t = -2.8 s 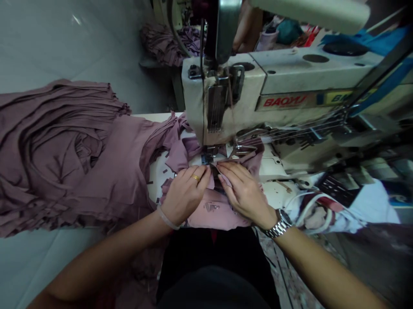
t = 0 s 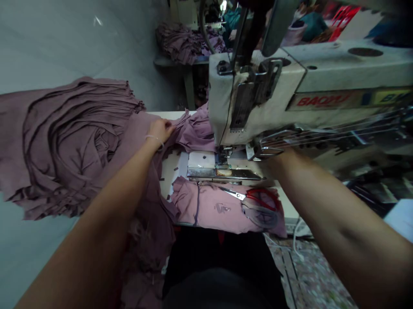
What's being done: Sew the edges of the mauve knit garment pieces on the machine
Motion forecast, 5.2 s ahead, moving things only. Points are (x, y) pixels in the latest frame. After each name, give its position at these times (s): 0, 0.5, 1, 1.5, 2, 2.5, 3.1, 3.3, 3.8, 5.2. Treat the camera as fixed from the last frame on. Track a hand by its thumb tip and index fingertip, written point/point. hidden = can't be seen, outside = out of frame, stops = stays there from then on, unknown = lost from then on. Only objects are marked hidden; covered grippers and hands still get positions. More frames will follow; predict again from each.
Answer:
mauve knit garment piece: (158, 159) (143, 156) (143, 156) (143, 156) (143, 156) (143, 156) (143, 156) (143, 156) (143, 156) hidden
mauve knit garment piece: hidden (204, 131) (206, 134) (231, 171) (225, 169) (226, 170) (226, 169) (226, 168) (227, 159) (165, 143)
left hand: (173, 127)/(169, 128) (208, 113)/(210, 113) (154, 135)/(151, 133) (207, 173)/(204, 159) (212, 179)/(219, 171) (215, 182)/(223, 170) (216, 181)/(224, 168) (216, 180)/(223, 166) (217, 181)/(223, 173) (177, 120)/(176, 124)

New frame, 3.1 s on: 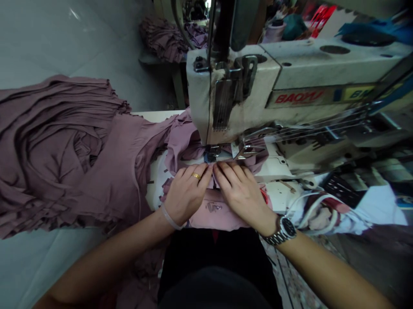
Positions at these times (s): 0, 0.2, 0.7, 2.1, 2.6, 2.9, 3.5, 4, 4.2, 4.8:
mauve knit garment piece: (213, 169) (213, 167) (213, 158) (152, 144) (121, 162) stops
mauve knit garment piece: hidden hidden hidden hidden (182, 130) (206, 144) (213, 167) stops
left hand: (205, 181)/(213, 168) (205, 179)/(211, 165) (206, 181)/(212, 173) (164, 120)/(163, 124) (159, 142)/(163, 142) (140, 150)/(133, 155) (201, 176)/(208, 167) (205, 181)/(214, 170) (207, 183)/(215, 169) (208, 183)/(214, 169)

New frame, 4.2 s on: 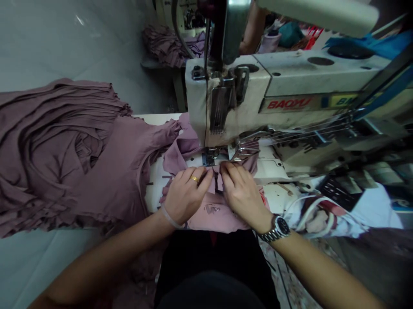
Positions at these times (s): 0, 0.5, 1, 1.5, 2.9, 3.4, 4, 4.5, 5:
mauve knit garment piece: (213, 172) (212, 170) (211, 167) (212, 160) (121, 164) stops
mauve knit garment piece: hidden hidden hidden hidden (188, 127) (185, 135) (210, 146) (212, 169) (213, 172)
left hand: (206, 184)/(213, 171) (206, 184)/(212, 171) (204, 181)/(211, 167) (205, 181)/(211, 173) (177, 108)/(178, 111) (150, 137)/(153, 133) (144, 152)/(142, 146) (200, 188)/(205, 172) (197, 183)/(209, 169)
right hand: (227, 182)/(222, 168) (223, 183)/(216, 167) (217, 183)/(213, 169) (217, 182)/(211, 172) unknown

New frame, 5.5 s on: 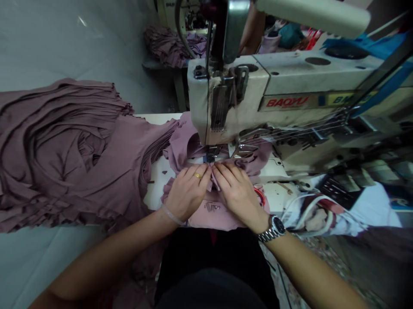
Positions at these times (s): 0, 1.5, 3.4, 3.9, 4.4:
mauve knit garment piece: (213, 167) (212, 158) (124, 162) stops
mauve knit garment piece: hidden hidden (190, 127) (190, 141) (203, 150)
left hand: (206, 181)/(211, 168) (206, 178)/(210, 171) (198, 108)/(200, 111) (141, 143)/(141, 140) (166, 145)/(169, 141)

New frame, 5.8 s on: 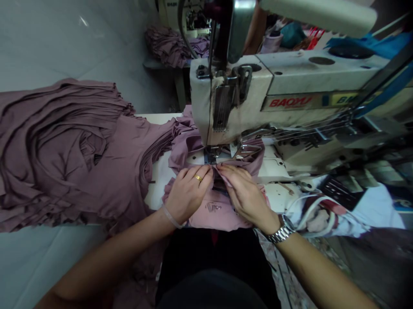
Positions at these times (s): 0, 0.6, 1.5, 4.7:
mauve knit garment piece: (215, 168) (215, 166) (215, 159) (121, 163)
left hand: (207, 184)/(214, 172) (205, 184)/(214, 169) (203, 179)/(212, 171) (156, 150)/(155, 147)
right hand: (228, 184)/(218, 172) (223, 185)/(214, 175) (219, 181)/(213, 172) (333, 172)/(306, 171)

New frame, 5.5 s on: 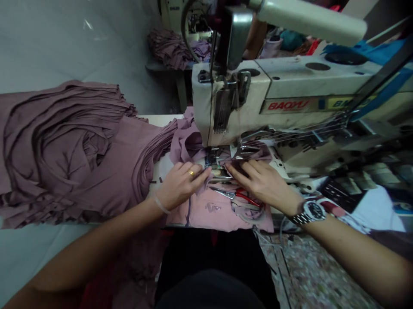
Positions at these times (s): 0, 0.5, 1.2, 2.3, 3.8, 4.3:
mauve knit garment piece: (213, 167) (215, 169) (213, 167) (214, 158) (149, 153) (130, 155)
left hand: (201, 179)/(212, 170) (202, 182)/(212, 170) (208, 182)/(212, 169) (203, 177)/(211, 166) (167, 133)/(164, 132) (177, 116)/(177, 117)
right hand: (240, 178)/(227, 167) (226, 181)/(219, 171) (217, 184)/(214, 169) (218, 178)/(213, 164) unknown

